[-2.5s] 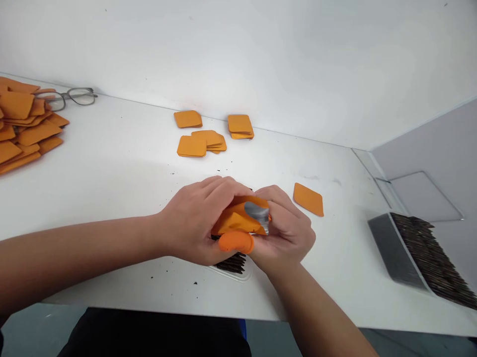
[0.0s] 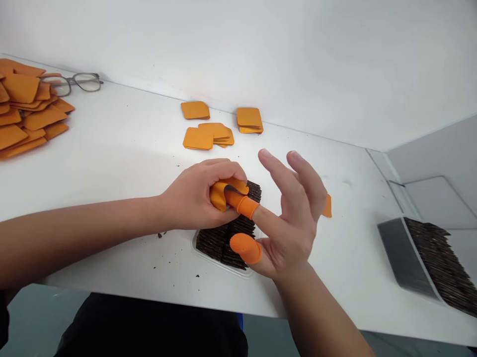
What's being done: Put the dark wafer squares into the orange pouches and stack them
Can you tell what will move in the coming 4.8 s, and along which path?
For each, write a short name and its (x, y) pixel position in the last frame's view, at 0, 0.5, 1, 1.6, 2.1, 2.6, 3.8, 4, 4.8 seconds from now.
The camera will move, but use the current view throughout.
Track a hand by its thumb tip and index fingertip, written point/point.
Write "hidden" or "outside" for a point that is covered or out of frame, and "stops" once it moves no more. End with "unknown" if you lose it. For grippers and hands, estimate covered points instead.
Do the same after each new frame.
orange pouch: (226, 193) (231, 211) (223, 188) (215, 179) (216, 192) (219, 189) (229, 207) (229, 209) (236, 205)
left hand: (234, 204)/(237, 194) (238, 218)/(243, 212) (248, 206)/(243, 197) (243, 208)/(245, 196) (248, 241)/(260, 214) (246, 251)/(268, 202) (261, 274)/(283, 214) (267, 283)/(288, 203) (281, 303)/(299, 208)
right hand: (236, 236)/(237, 207) (211, 251)/(227, 224) (314, 264)/(259, 209) (290, 247)/(238, 198) (270, 253)/(226, 201) (265, 256)/(227, 196) (256, 238)/(232, 224) (249, 234)/(228, 225) (264, 243)/(240, 218)

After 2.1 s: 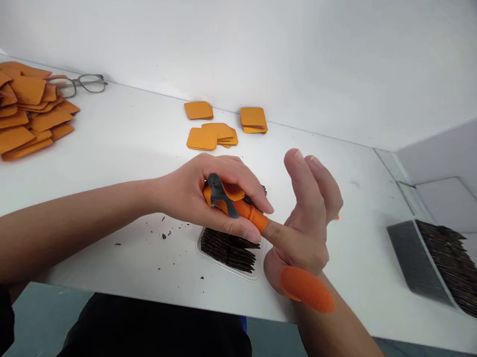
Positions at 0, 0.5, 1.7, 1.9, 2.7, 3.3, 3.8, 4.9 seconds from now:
orange pouch: (222, 194) (225, 191) (235, 209) (235, 211) (242, 208) (235, 221) (246, 216) (245, 209)
left hand: (255, 245)/(267, 217) (254, 255)/(276, 205) (269, 279)/(292, 217) (276, 289)/(297, 206) (292, 312)/(310, 212) (285, 298)/(326, 208) (262, 235)/(292, 200) (232, 224)/(252, 215)
right hand: (279, 258)/(232, 204) (274, 262)/(233, 198) (264, 242)/(238, 227) (256, 237)/(234, 227) (273, 247)/(246, 221) (268, 238)/(274, 190) (289, 246)/(257, 219) (286, 234)/(256, 238)

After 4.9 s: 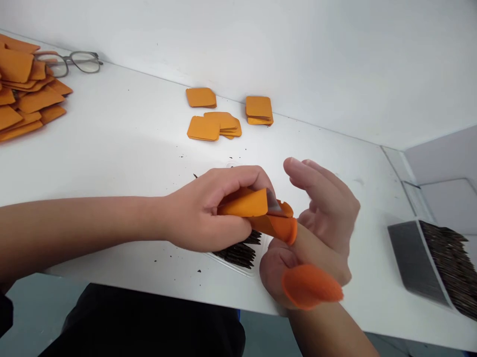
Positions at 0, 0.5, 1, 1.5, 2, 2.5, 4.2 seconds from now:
orange pouch: (250, 204) (253, 230) (236, 194) (208, 151) (215, 153) (230, 160) (246, 210)
left hand: (235, 219)/(257, 211) (244, 246)/(257, 230) (232, 205)/(233, 194) (217, 162)/(207, 154) (219, 166)/(215, 157) (227, 172)/(223, 162) (235, 219)/(257, 206)
right hand: (297, 233)/(260, 235) (303, 274)/(280, 258) (359, 256)/(275, 177) (263, 177)/(264, 189) (264, 183)/(260, 184) (263, 183)/(259, 180) unknown

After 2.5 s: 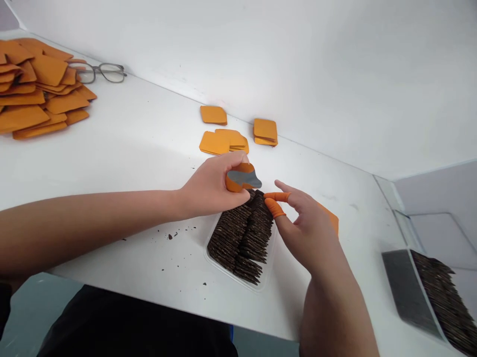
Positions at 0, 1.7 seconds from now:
orange pouch: (241, 178) (257, 228)
left hand: (237, 189)/(236, 180) (246, 236)/(267, 225)

